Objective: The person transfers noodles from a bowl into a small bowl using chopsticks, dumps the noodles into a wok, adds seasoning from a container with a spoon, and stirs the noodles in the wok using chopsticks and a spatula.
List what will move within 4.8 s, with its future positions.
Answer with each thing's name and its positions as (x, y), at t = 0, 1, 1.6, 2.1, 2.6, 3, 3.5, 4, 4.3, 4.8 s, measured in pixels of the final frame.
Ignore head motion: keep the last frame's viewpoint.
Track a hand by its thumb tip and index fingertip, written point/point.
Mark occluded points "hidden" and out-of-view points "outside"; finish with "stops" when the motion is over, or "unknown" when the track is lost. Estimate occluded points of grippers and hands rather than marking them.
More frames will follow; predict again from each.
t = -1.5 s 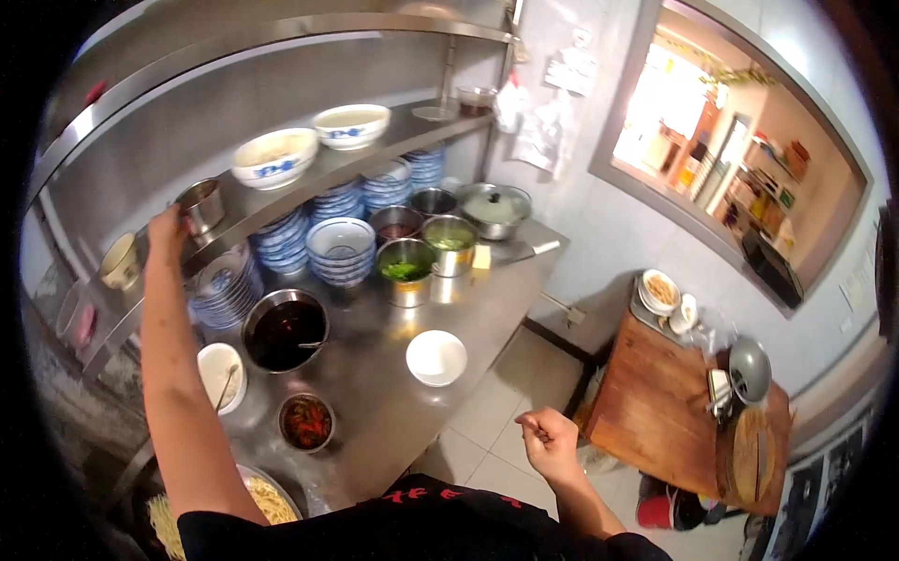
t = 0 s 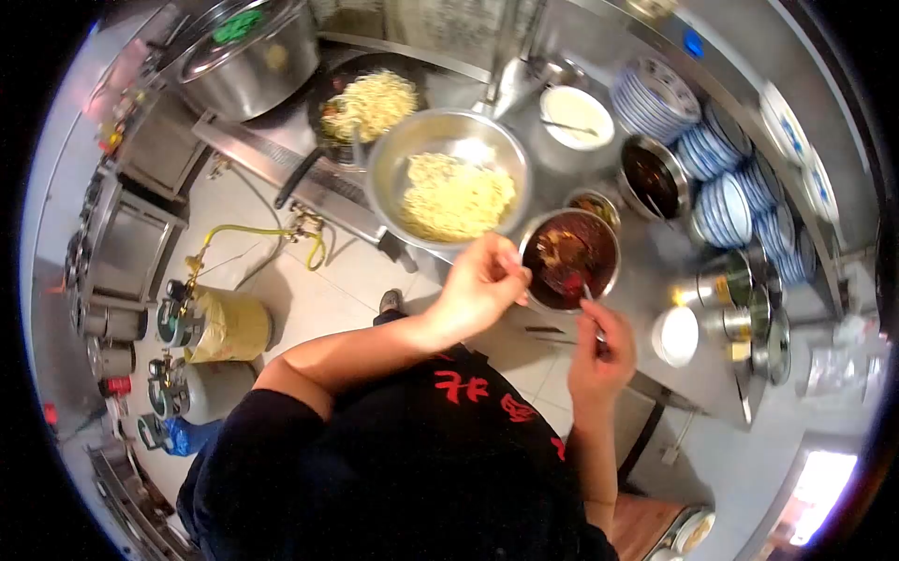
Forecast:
steel cup of chili paste: (569, 259) (312, 110) (339, 94) (330, 134) (325, 120) (323, 101) (334, 111) (335, 117) (381, 92) (742, 58)
small metal spoon: (584, 290) (319, 94) (341, 81) (348, 67) (321, 71) (314, 89) (321, 92) (314, 77) (367, 99) hidden
pair of long brown chopsticks: (569, 335) (335, 105) (374, 88) (410, 67) (353, 64) (330, 99) (356, 85) (402, 94) (446, 106) (699, 419)
left hand: (527, 272)/(512, 260) (282, 123)/(285, 102) (311, 106)/(313, 92) (305, 145)/(305, 135) (301, 133)/(301, 122) (295, 118)/(294, 101) (309, 124)/(309, 112) (306, 125)/(308, 116) (343, 95)/(351, 80) (717, 37)/(713, 27)
right hand: (580, 318)/(587, 303) (328, 106)/(320, 97) (365, 76)/(360, 81) (364, 68)/(359, 64) (341, 73)/(335, 66) (326, 97)/(317, 92) (341, 89)/(338, 92) (326, 75)/(328, 71) (363, 100)/(393, 58) (716, 391)/(709, 379)

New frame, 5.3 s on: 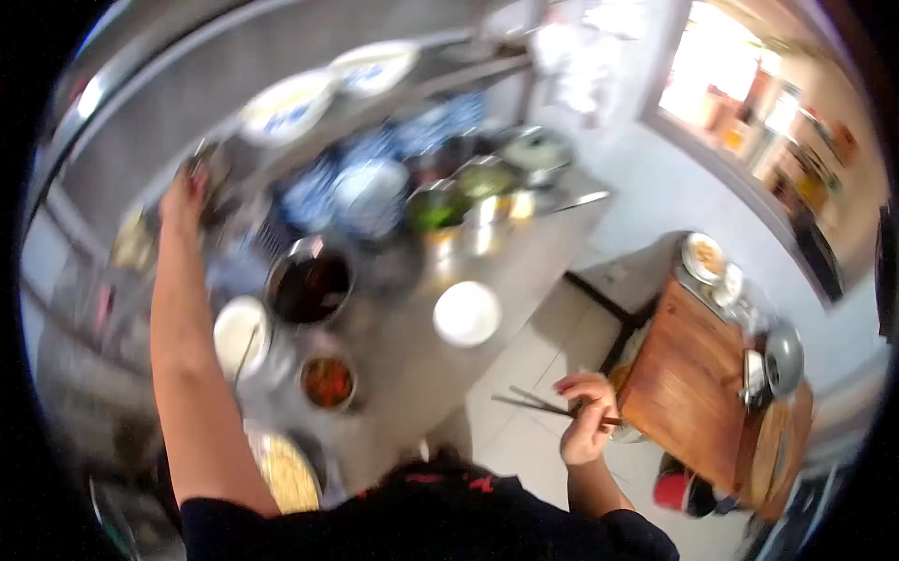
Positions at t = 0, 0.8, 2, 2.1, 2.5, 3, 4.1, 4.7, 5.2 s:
steel cup of chili paste: (209, 177) (210, 158) stops
pair of long brown chopsticks: (556, 408) (282, 473) (205, 541) (193, 547) (197, 547) (173, 478) (172, 524) (189, 484) (162, 485)
metal ladle-spatula with dark handle: (223, 515) (223, 515) (205, 526) (204, 538) (173, 522) (173, 534) (181, 546) (190, 542) (175, 540)
left hand: (187, 164)/(190, 163) (218, 525)/(212, 524) (212, 549)/(210, 548) (182, 547)/(176, 543) (152, 531)/(153, 528) (150, 542)/(155, 542) (162, 556)/(166, 557) (168, 550)/(171, 551) (154, 551)/(157, 553)
right hand: (595, 403)/(569, 395) (318, 478)/(298, 471) (209, 552)/(214, 542) (195, 555)/(199, 548) (202, 550)/(199, 550) (169, 474)/(168, 471) (178, 526)/(176, 528) (185, 477)/(185, 477) (155, 476)/(156, 474)

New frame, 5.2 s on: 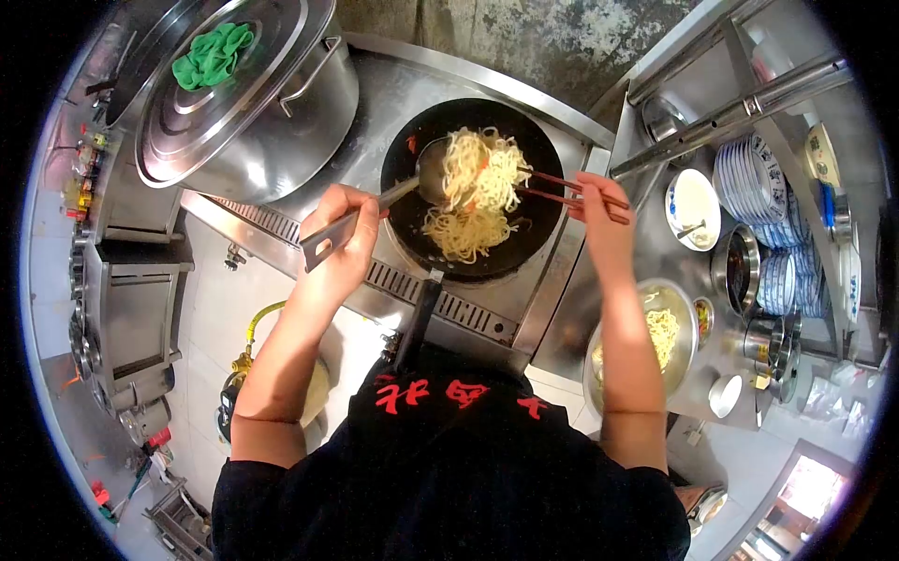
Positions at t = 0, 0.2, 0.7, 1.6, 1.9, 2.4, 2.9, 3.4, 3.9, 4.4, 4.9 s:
pair of long brown chopsticks: (569, 192) (582, 197) (565, 192) (568, 206) (527, 195) (503, 144) (433, 235) (489, 193) (531, 203) (553, 243) (567, 197)
metal ladle-spatula with dark handle: (389, 196) (371, 189) (372, 187) (360, 190) (387, 185) (351, 195) (335, 198) (348, 196) (386, 183) (368, 218) (362, 178)
stir-fried noodles with vegetables: (476, 187) (477, 186) (470, 191) (466, 180) (464, 182) (462, 189) (453, 188) (462, 185) (467, 185) (471, 184) (467, 173)
left hand: (372, 202)/(368, 208) (364, 193)/(359, 198) (352, 193)/(353, 199) (351, 193)/(345, 200) (373, 188)/(369, 195) (326, 206)/(326, 212) (322, 204)/(321, 208) (338, 206)/(332, 206) (374, 179)/(371, 187) (350, 215)/(345, 221) (343, 176)/(342, 185)
right hand: (590, 185)/(580, 176) (603, 189)/(594, 184) (585, 179)/(573, 170) (591, 200)/(582, 192) (542, 184)/(531, 182) (514, 140)/(506, 141) (450, 236)/(435, 233) (495, 206)/(486, 199) (539, 193)/(532, 186) (563, 235)/(554, 228) (592, 193)/(585, 186)

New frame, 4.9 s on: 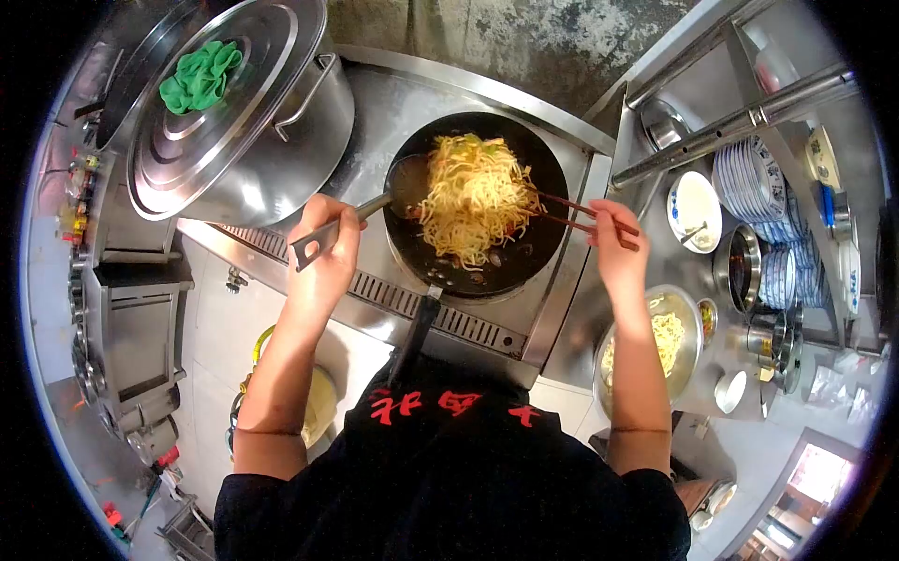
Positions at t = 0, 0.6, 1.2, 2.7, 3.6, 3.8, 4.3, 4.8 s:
pair of long brown chopsticks: (576, 216) (572, 225) (534, 207) (540, 175) (444, 271) (495, 230) (538, 240) (544, 266)
metal ladle-spatula with dark handle: (368, 209) (366, 239) (359, 248) (388, 194) (353, 233) (361, 224) (386, 267) (385, 287)
stir-fried noodles with vegetables: (475, 196) (470, 203) (465, 208) (478, 196) (470, 202) (470, 199) (472, 206) (469, 221)
left hand: (349, 208)/(348, 217) (346, 248)/(343, 255) (336, 260)/(336, 265) (378, 193)/(374, 199) (336, 250)/(335, 251) (350, 232)/(345, 236) (395, 281)/(373, 255) (416, 351)/(420, 351)
right hand: (601, 211)/(593, 204) (582, 215)/(571, 206) (543, 203)/(535, 200) (557, 170)/(546, 166) (459, 299)/(437, 291) (504, 234)/(493, 226) (542, 233)/(535, 228) (549, 259)/(542, 252)

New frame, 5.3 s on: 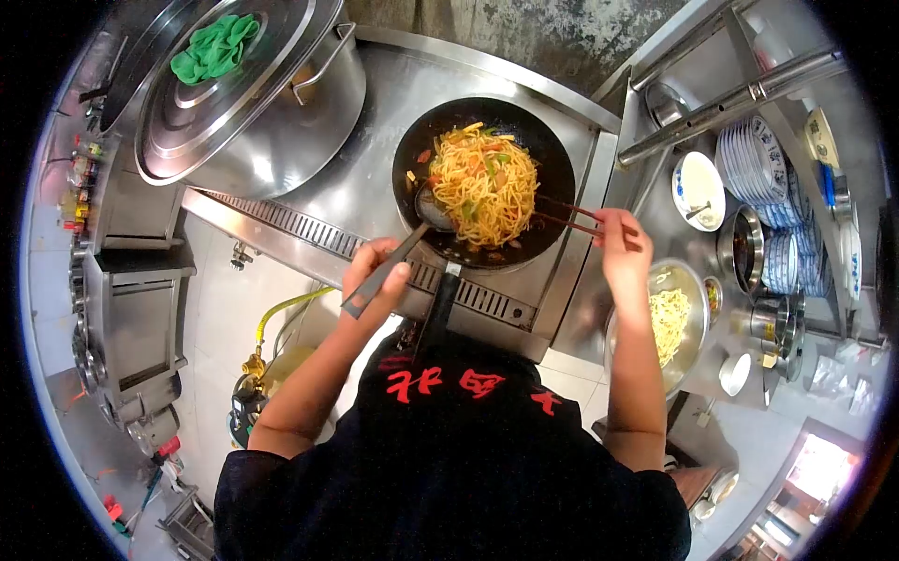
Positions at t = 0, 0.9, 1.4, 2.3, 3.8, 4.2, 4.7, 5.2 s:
pair of long brown chopsticks: (582, 220) (529, 186) (539, 192) (557, 184) hidden hidden (575, 178) (483, 237)
metal ladle-spatula with dark handle: (400, 252) (380, 201) (401, 197) (404, 202) (385, 210) (403, 214) (391, 191) (384, 202)
stir-fried noodles with vegetables: (482, 184) (485, 171) (484, 173) (493, 186) (518, 170) (528, 188) (492, 172) (483, 175)
left hand: (401, 266)/(389, 244) (375, 221)/(379, 207) (390, 213)/(397, 208) (379, 231)/(393, 223) (357, 202)/(358, 206) (376, 202)/(375, 210) (376, 192)/(383, 193) (368, 212)/(375, 210)
right hand: (608, 215)/(596, 214) (550, 194)/(544, 190) (555, 180)/(540, 185) (574, 170)/(562, 177) (517, 221)/(520, 232) (496, 253)/(501, 259) (589, 169)/(578, 170) (492, 256)/(490, 251)

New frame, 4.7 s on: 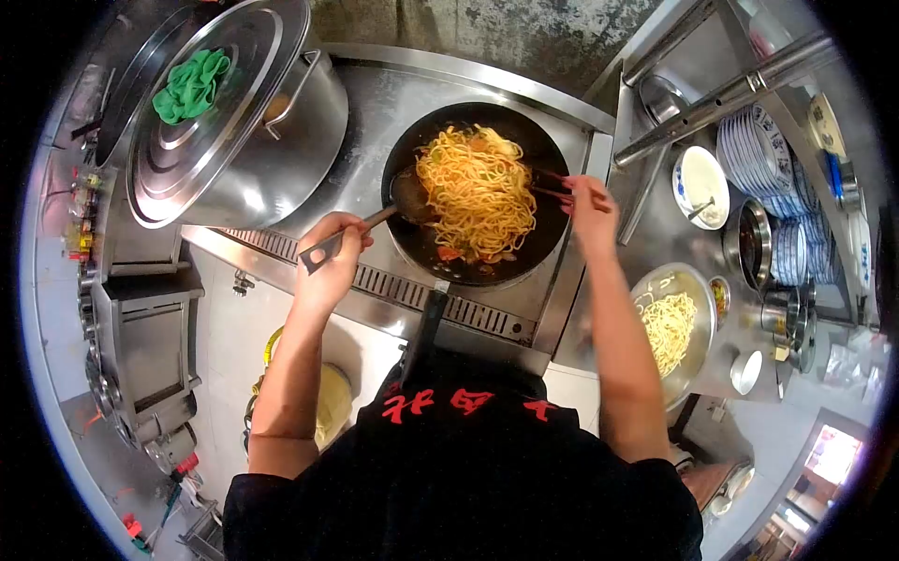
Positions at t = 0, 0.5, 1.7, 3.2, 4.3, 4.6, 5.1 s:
pair of long brown chopsticks: (565, 189) (466, 265) (485, 182) (545, 128) (583, 159) (536, 208) (588, 222)
metal ladle-spatula with dark handle: (372, 222) (364, 235) (366, 267) (388, 239) (358, 239) (402, 241) (363, 243)
stir-fried noodles with vegetables: (475, 192) (463, 199) (445, 197) (479, 192) (467, 202) stops
left hand: (354, 227)/(362, 227) (346, 249)/(354, 246) (352, 283)/(363, 285) (364, 247)/(373, 247) (339, 250)/(349, 251) (387, 247)/(394, 249) (348, 238)/(355, 244)
right hand: (579, 179)/(568, 180) (476, 284)/(474, 279) (488, 176)/(489, 183) (557, 118)/(550, 118) (594, 146)/(586, 153) (543, 190)/(532, 198) (599, 200)/(592, 211)

